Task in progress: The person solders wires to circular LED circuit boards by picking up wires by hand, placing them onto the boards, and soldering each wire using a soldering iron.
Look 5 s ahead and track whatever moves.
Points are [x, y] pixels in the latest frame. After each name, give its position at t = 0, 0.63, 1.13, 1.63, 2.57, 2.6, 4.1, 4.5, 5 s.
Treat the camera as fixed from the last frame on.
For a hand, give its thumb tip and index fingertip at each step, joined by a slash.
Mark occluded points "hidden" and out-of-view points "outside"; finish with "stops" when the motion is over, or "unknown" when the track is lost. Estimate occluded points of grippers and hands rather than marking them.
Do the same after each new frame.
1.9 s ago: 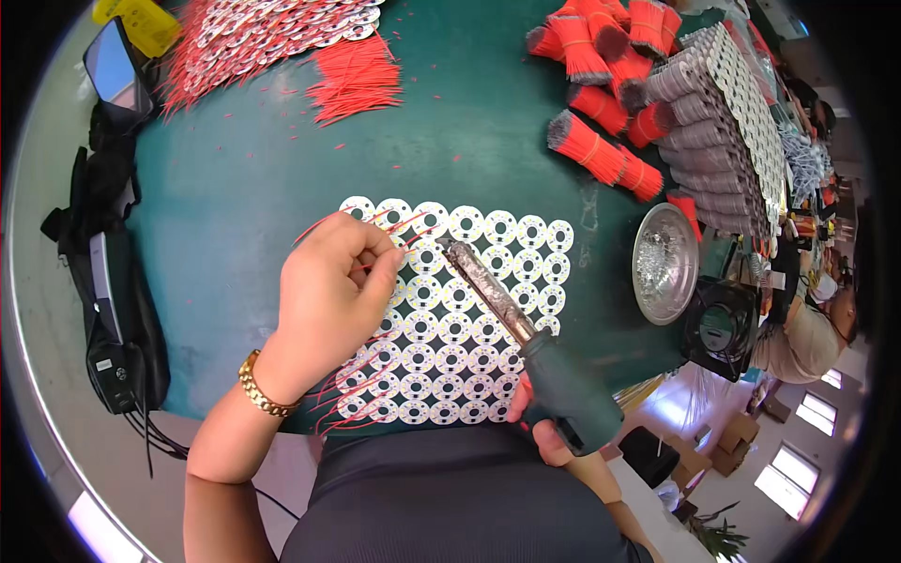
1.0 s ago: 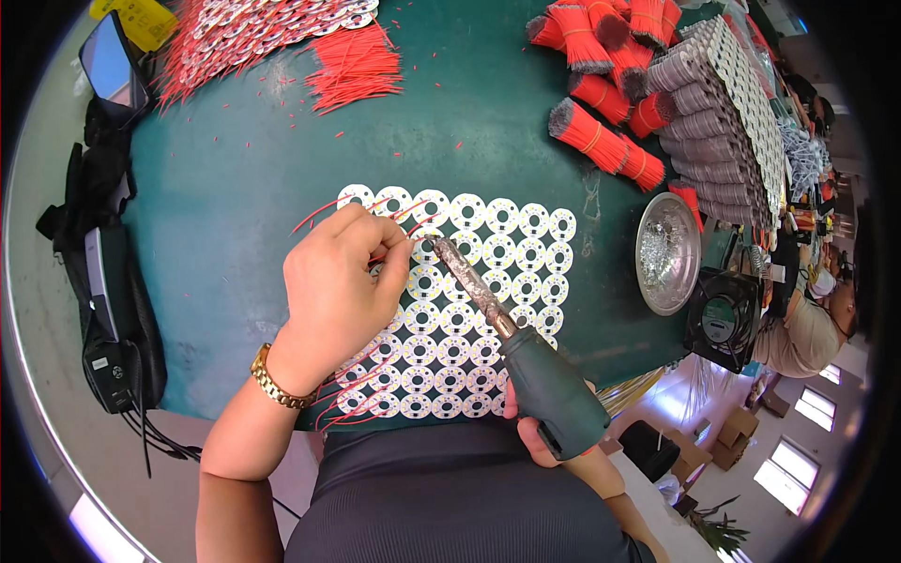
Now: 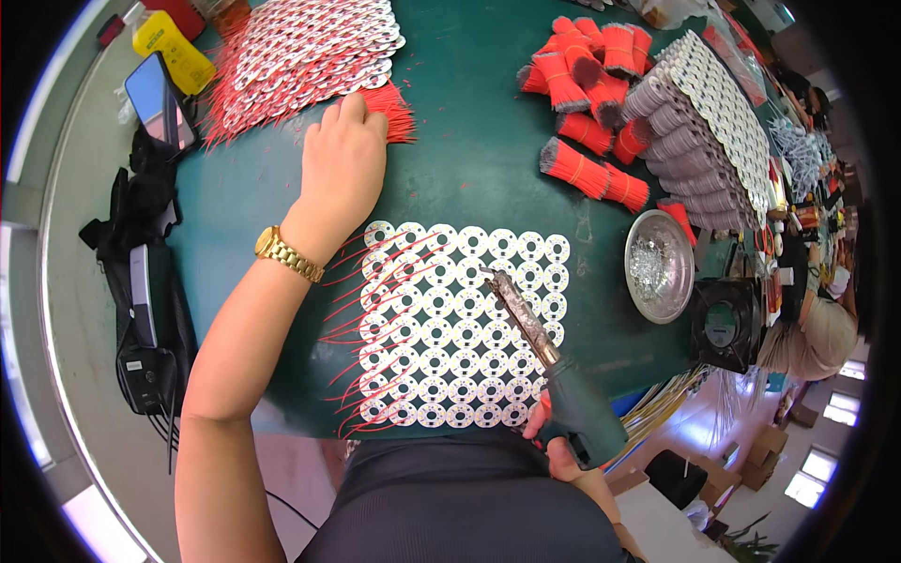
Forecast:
soldering iron with dark green handle: [559, 373] [550, 371] [551, 356] [539, 358] [529, 365] [533, 372] [517, 374] [509, 374] [518, 375]
small bunch of red wires: hidden [357, 125] [403, 222] [417, 275] [419, 281] [419, 281] [405, 298] stops
left hand: [381, 140]/[373, 134] [373, 138]/[374, 130] [390, 223]/[391, 215] [414, 280]/[407, 283] [415, 284]/[411, 290] [414, 284]/[409, 291] [408, 299]/[397, 303] stops
right hand: [538, 462]/[543, 394] [531, 445]/[533, 391] [535, 437]/[531, 376] [522, 436]/[523, 381] [523, 439]/[529, 418] [527, 441]/[532, 417] [504, 458]/[498, 399] [490, 455]/[495, 406] [502, 457]/[499, 418]

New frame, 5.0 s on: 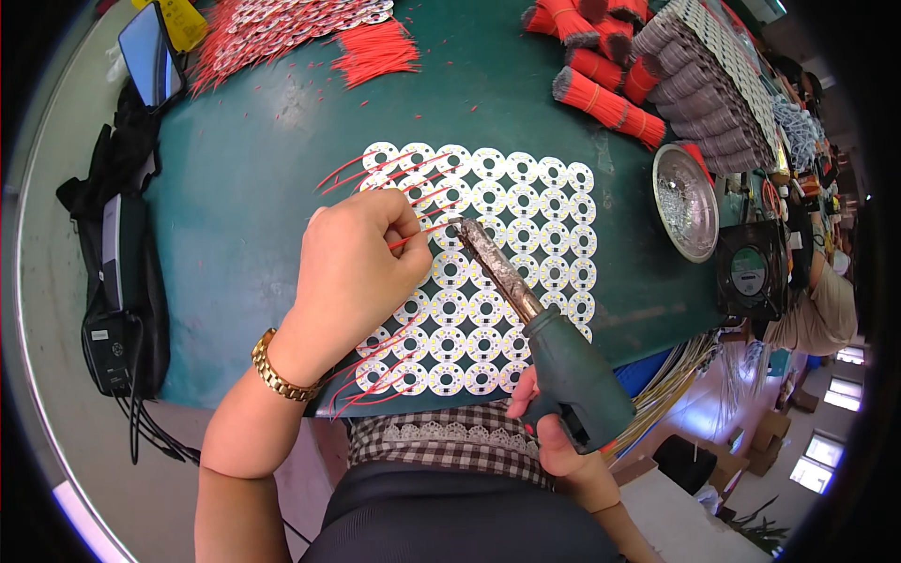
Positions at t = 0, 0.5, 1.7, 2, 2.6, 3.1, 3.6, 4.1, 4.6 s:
soldering iron with dark green handle: [546, 328] [568, 341] [538, 347] [556, 354] [570, 341] [543, 322] [529, 325] [553, 344] [554, 379]
small bunch of red wires: [407, 239] [407, 240] [415, 251] [421, 249] [378, 208] hidden hidden hidden [436, 247]
left hand: [411, 242]/[400, 246] [414, 243]/[406, 244] [431, 246]/[416, 248] [432, 246]/[420, 248] [377, 215]/[371, 212] [425, 256]/[434, 228] [427, 276]/[435, 229] [442, 292]/[434, 227] [416, 246]/[419, 243]
right hand: [536, 429]/[524, 386] [532, 425]/[527, 396] [516, 431]/[516, 399] [537, 422]/[525, 383] [539, 424]/[538, 400] [531, 422]/[529, 361] [518, 427]/[523, 366] [547, 428]/[538, 368] [536, 423]/[521, 411]

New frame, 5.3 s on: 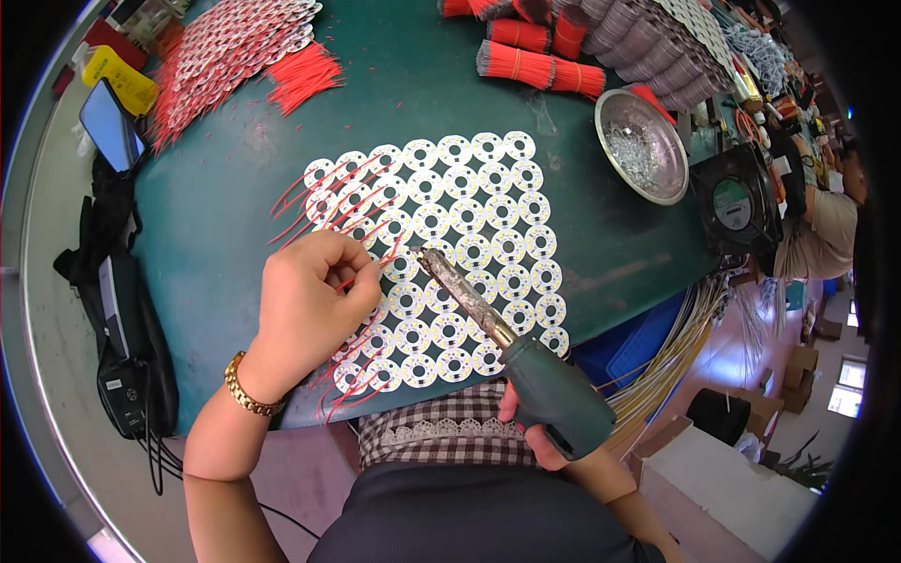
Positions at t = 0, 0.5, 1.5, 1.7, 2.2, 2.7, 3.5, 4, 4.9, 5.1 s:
soldering iron with dark green handle: [521, 353] [536, 357] [498, 359] [501, 361] [509, 360] [538, 363] [524, 367] [547, 373] [536, 360] [535, 361]
small bunch of red wires: [360, 276] [399, 275] [357, 287] [363, 285] [368, 285] [370, 282] [381, 295] [383, 292] hidden hidden
left hand: [366, 266]/[359, 272] [381, 279]/[376, 283] [369, 276]/[360, 282] [371, 275]/[365, 281] [373, 272]/[366, 281] [374, 270]/[367, 281] [390, 286]/[378, 288] [387, 280]/[378, 284] [307, 88]/[300, 90] [291, 89]/[286, 84]
right hand: [520, 419]/[510, 389] [534, 405]/[510, 365] [502, 428]/[491, 396] [498, 430]/[492, 398] [502, 435]/[496, 392] [515, 435]/[517, 401] [513, 437]/[513, 414] [524, 434]/[522, 416] [534, 421]/[521, 398] [530, 423]/[521, 394]

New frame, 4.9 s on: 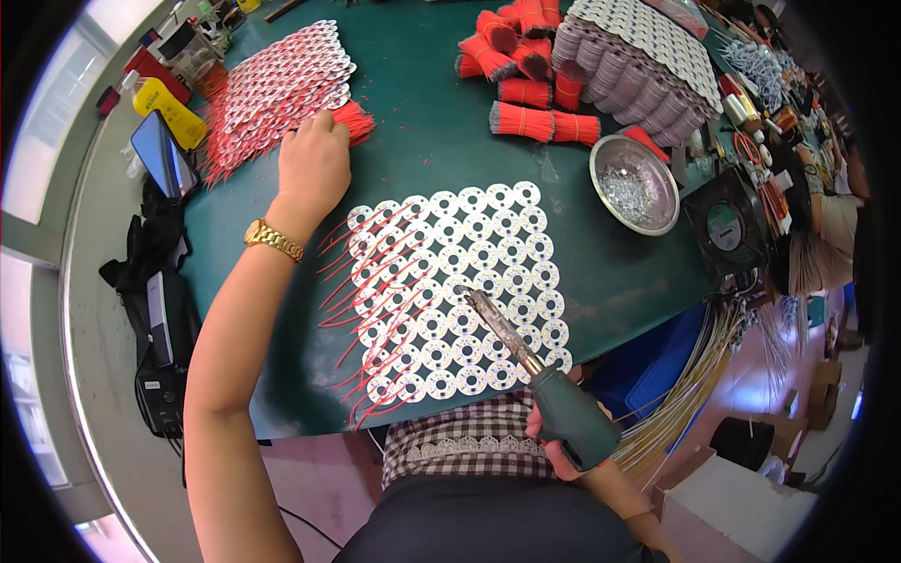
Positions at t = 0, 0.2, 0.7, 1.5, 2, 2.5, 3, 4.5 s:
soldering iron with dark green handle: [546, 381] [545, 382] [542, 384] [539, 397] [534, 401] [568, 397] [555, 405] [565, 418]
small bunch of red wires: hidden [335, 145] [414, 326] [412, 339] [415, 338] [413, 338] [411, 340] [411, 360]
left hand: [343, 141]/[338, 143] [330, 143]/[326, 138] [392, 332]/[387, 340] [401, 346]/[392, 351] [398, 343]/[390, 351] [402, 343]/[392, 350] [400, 339]/[391, 346] [403, 364]/[393, 371]
right hand: [545, 437]/[532, 416] [541, 439]/[533, 413] [533, 439]/[527, 405] [537, 455]/[531, 430] [534, 454]/[529, 442] [548, 460]/[551, 435] [545, 464]/[546, 436] [541, 468]/[543, 437]

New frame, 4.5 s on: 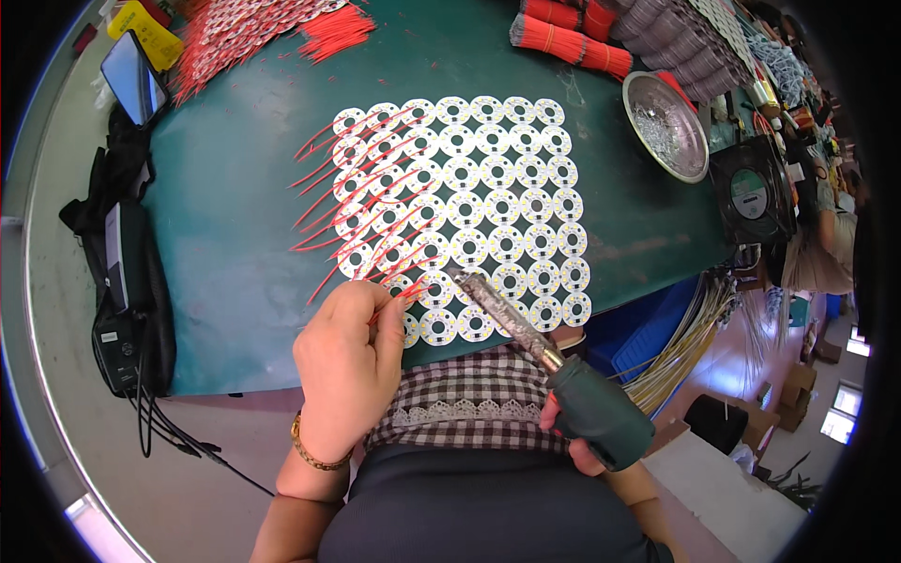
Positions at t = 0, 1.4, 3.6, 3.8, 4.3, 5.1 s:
soldering iron with dark green handle: [567, 376] [546, 385] [590, 395] [583, 401] [567, 404] [605, 396]
small bunch of red wires: [405, 296] [411, 298] [385, 350] [410, 326] [419, 319] [419, 316]
left hand: [395, 301]/[383, 309] [396, 304]/[387, 314] [380, 354]/[373, 361] [406, 340]/[400, 344] [413, 329]/[405, 335] [413, 327]/[405, 334]
right hand: [538, 429]/[542, 395] [541, 429]/[546, 401] [575, 433]/[569, 420] [573, 440]/[562, 426] [556, 457]/[556, 427] [561, 452]/[557, 414]

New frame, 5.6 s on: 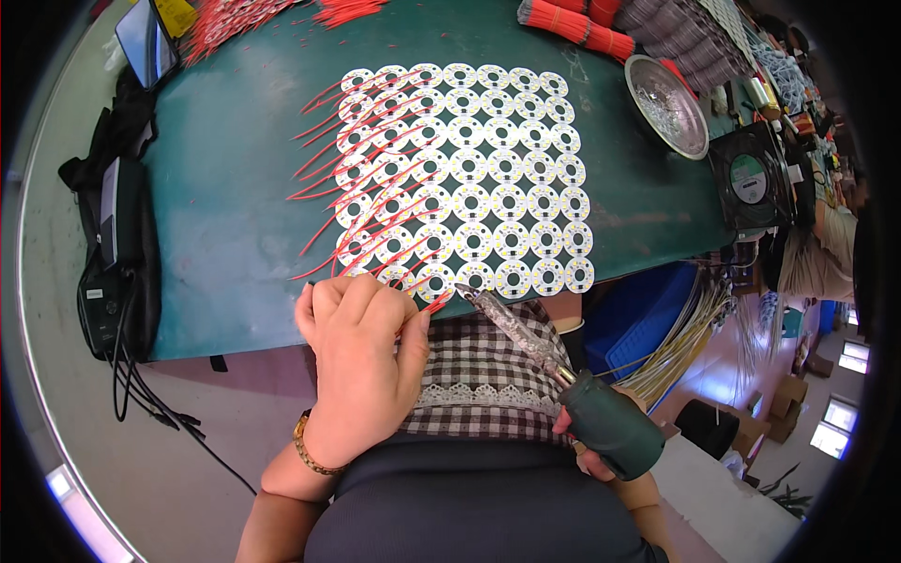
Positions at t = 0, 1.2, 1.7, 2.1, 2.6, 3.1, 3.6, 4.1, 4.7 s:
soldering iron with dark green handle: [580, 390] [566, 394] [595, 390] [598, 371] [561, 377] [562, 384] [587, 386] [594, 390] [572, 391]
small bunch of red wires: [431, 308] [430, 307] [431, 308] [355, 346] [438, 323] [442, 320] [445, 318] [446, 340] [448, 337]
left hand: [414, 315]/[411, 323] [410, 319]/[408, 323] [407, 320]/[408, 322] [359, 356]/[337, 344] [423, 328]/[419, 319] [421, 328]/[422, 318] [424, 326]/[420, 316] [427, 343]/[421, 340] [427, 341]/[428, 334]
right hand: [572, 448]/[567, 418] [554, 453]/[560, 395] [555, 454]/[561, 405] [559, 440]/[560, 388] [540, 447]/[543, 397] [551, 438]/[548, 409] [545, 451]/[546, 409] [562, 461]/[567, 407] [558, 437]/[560, 405]

